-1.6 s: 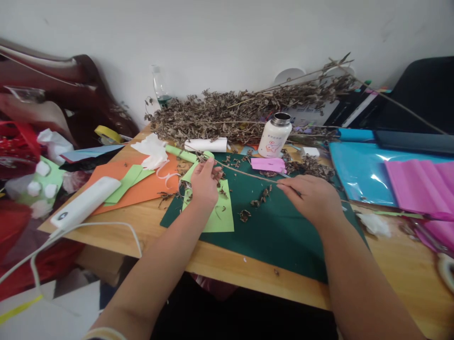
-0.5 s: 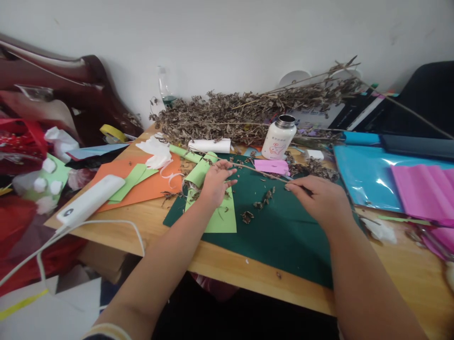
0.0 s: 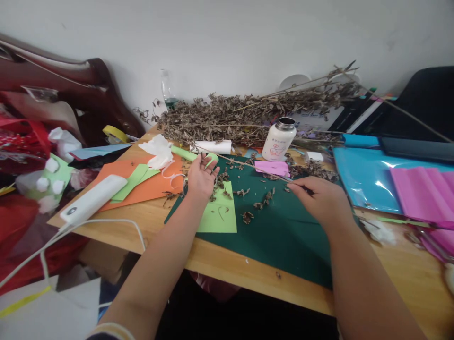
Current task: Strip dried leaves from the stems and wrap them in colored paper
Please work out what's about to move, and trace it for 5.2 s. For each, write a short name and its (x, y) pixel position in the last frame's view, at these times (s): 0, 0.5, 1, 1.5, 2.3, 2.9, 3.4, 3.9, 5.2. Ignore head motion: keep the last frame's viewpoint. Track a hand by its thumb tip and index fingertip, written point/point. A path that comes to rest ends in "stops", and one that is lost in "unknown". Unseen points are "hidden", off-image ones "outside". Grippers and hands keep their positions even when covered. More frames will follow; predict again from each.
left hand: (199, 155)/(204, 156) (204, 158)/(205, 161) (215, 162)/(219, 161) (224, 161)/(230, 165) (230, 163)/(236, 164) (218, 162)/(217, 168) (227, 163)/(225, 156) (227, 170)/(224, 171) (227, 165)/(227, 165)

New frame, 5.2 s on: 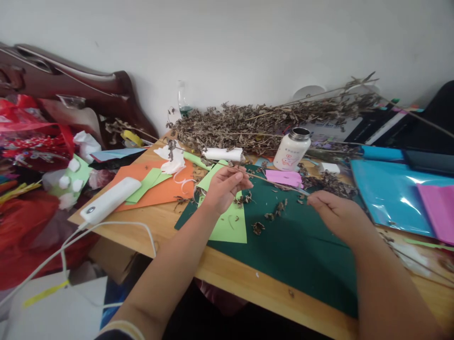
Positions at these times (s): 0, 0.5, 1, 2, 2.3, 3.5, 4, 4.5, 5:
small clump of dried leaves: (244, 199) (244, 199) (244, 199) hidden hidden (260, 204) (255, 198) (258, 198) (259, 200)
left hand: (241, 174)/(240, 174) (241, 173)/(238, 178) (252, 186)/(249, 189) (252, 193)/(257, 189) (249, 192)/(258, 190) (258, 198)/(256, 200) (266, 192)/(259, 197) (265, 197)/(258, 198) (265, 197)/(262, 199)

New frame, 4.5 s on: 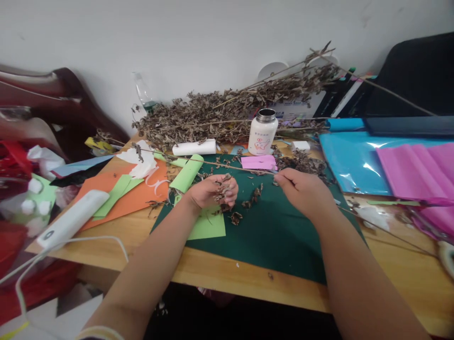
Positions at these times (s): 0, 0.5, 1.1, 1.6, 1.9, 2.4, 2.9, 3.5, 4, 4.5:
long thin dried stem: (254, 171) (254, 172) (254, 173) (254, 173) (253, 173) (253, 171) (259, 161) (260, 162) (257, 166) (258, 166)
small clump of dried leaves: (223, 192) (223, 194) (225, 196) (227, 198) (228, 196) (228, 191) (226, 206) stops
left hand: (230, 189)/(227, 190) (228, 189)/(229, 191) (237, 187)/(231, 195) (237, 187)/(232, 195) (236, 182)/(231, 188) (233, 175)/(228, 184) (235, 178)/(231, 184) (232, 179)/(219, 187) (235, 197)/(237, 197) (226, 193)/(225, 192)
right hand: (277, 178)/(277, 183) (275, 178)/(275, 183) (275, 179)/(275, 184) (275, 179)/(275, 184) (275, 179)/(275, 184) (277, 179)/(277, 183) (288, 172)/(284, 176) (288, 172)/(285, 174) (285, 174)/(282, 175) (284, 174)/(282, 176)

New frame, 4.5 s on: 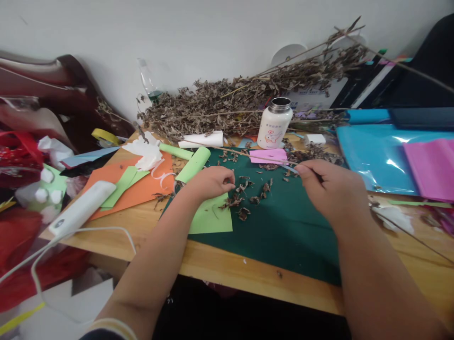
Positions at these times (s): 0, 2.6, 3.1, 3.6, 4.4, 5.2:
long thin dried stem: (270, 160) hidden hidden hidden (332, 214) (326, 216)
left hand: (233, 187)/(232, 187) (253, 212)/(249, 216) (254, 211)/(251, 214) (251, 210)/(251, 214) (255, 210)/(251, 213) (255, 210)/(250, 214)

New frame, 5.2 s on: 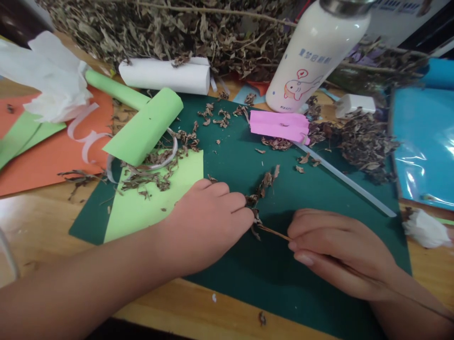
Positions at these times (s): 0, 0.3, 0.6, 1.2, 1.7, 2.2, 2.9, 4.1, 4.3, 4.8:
long thin dried stem: (401, 294) (403, 287) (403, 287) (411, 299) (401, 292) (385, 285) (388, 286) (357, 277) stops
left hand: (241, 220)/(232, 223) (241, 221)/(233, 223) (240, 221)/(233, 224) (242, 220)/(232, 223) (242, 220)/(232, 225) (244, 223)/(236, 224) (249, 225)/(244, 228) (239, 236)/(238, 236) stops
right hand: (299, 254)/(292, 261) (301, 249)/(293, 255) (296, 246)/(292, 257) (295, 248)/(294, 260) (294, 254)/(290, 262) (292, 261)/(288, 265) (304, 261)/(302, 275) (290, 255)/(281, 265) (291, 257)/(287, 271) (288, 252)/(285, 266)

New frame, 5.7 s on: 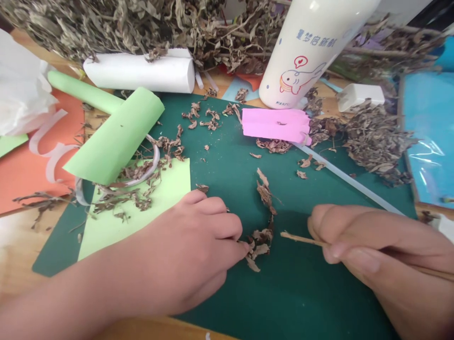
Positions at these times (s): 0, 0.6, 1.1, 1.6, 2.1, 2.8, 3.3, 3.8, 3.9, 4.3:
long thin dried stem: (433, 273) hidden hidden hidden (355, 212) (340, 188) hidden hidden hidden hidden
left hand: (232, 264)/(236, 260) (245, 248)/(240, 243) (157, 196)/(169, 193) unknown
right hand: (351, 255)/(348, 269) (318, 246)/(323, 261) (309, 232)/(303, 231) (309, 204)/(287, 212) (317, 199)/(319, 214) (357, 188)/(332, 175) unknown

